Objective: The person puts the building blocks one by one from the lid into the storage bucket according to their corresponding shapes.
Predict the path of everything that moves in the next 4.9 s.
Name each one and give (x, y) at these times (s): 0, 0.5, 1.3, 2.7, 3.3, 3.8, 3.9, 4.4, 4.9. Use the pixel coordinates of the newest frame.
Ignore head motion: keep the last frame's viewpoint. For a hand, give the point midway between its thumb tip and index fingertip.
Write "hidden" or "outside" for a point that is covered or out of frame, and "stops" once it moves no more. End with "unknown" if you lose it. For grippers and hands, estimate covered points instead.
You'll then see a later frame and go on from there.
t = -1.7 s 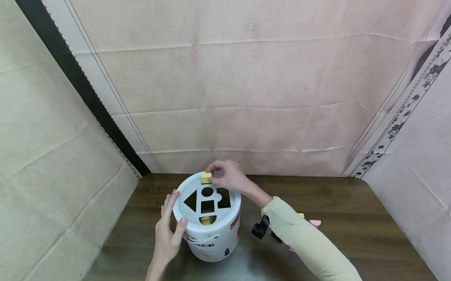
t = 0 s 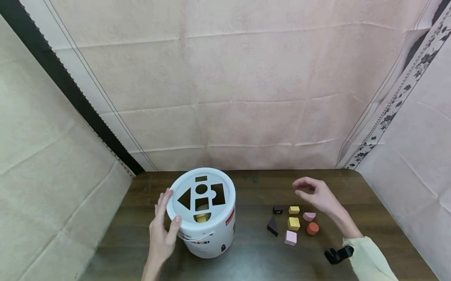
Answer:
pink semicircle block: (309, 216) (309, 216) (309, 216) (310, 214) (301, 204) (288, 200) (285, 199) (272, 198) (259, 195)
right hand: (293, 189) (308, 203) (312, 214) (310, 214) (301, 204) (288, 199) (285, 198) (273, 197) (260, 195)

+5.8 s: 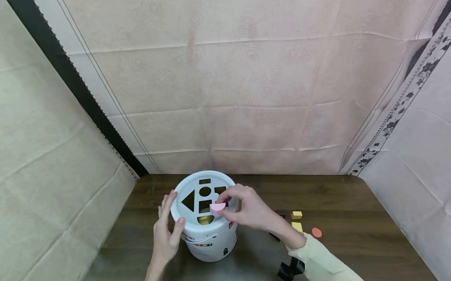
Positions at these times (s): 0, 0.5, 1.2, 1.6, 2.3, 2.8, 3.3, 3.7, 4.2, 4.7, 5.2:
pink semicircle block: (218, 209) (206, 216) hidden hidden hidden hidden hidden hidden hidden hidden hidden
right hand: (216, 210) (203, 218) (209, 215) (241, 201) (297, 221) (313, 228) (319, 231) (318, 234) (315, 233) (314, 234) (312, 227)

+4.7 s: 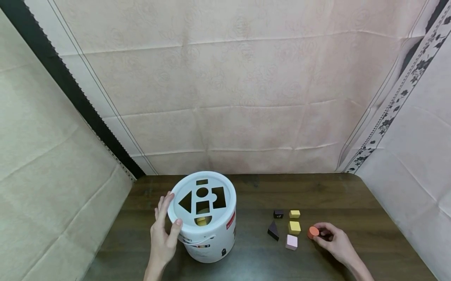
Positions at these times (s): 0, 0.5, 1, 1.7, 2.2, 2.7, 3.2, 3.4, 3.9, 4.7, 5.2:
orange cylinder block: (314, 233) (311, 226) (298, 211) (259, 190) (223, 185) (206, 187) (202, 188) (204, 208) hidden hidden hidden
right hand: (312, 232) (310, 226) (297, 211) (258, 191) (221, 185) (204, 188) (201, 189) (204, 187) (243, 180) (295, 206) (299, 210)

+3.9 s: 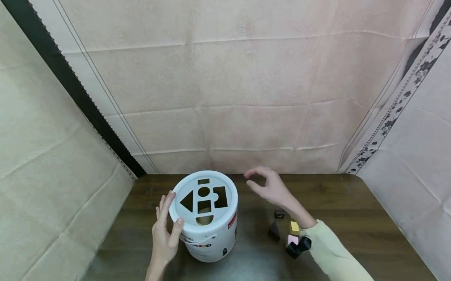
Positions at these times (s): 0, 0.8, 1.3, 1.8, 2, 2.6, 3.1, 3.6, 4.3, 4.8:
small yellow rectangular block: (296, 215) (296, 215) (296, 215) (296, 215) (296, 215) (297, 215) (292, 208) (284, 200) (266, 186) (242, 175)
right hand: (244, 179) (296, 206) (300, 210) (299, 212) (298, 212) (297, 214) (293, 208) (285, 199) (266, 185) (243, 174)

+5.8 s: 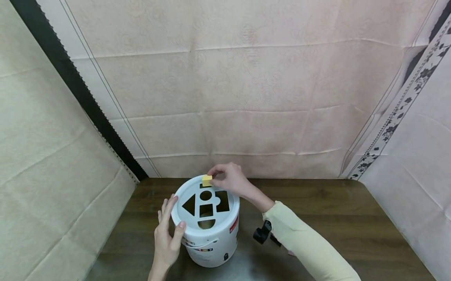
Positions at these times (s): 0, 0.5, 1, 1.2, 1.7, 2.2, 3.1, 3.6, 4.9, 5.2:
right hand: (208, 180) (204, 182) (224, 177) (240, 179) (272, 194) (292, 216) (298, 227) (298, 231) (299, 228) (298, 224)

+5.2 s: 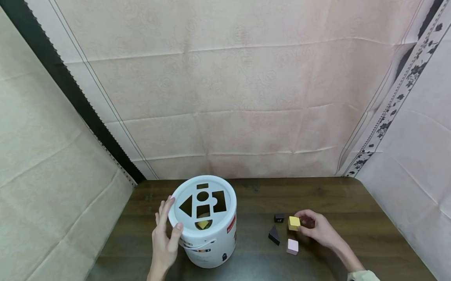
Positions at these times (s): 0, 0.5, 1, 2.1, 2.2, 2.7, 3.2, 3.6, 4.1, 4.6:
yellow cube block: (294, 223) (286, 212) (268, 201) (217, 200) (214, 202) (204, 208) hidden hidden hidden hidden
right hand: (295, 222) (287, 212) (270, 201) (218, 200) (215, 201) (205, 207) (217, 203) (253, 198) (284, 219) (296, 234)

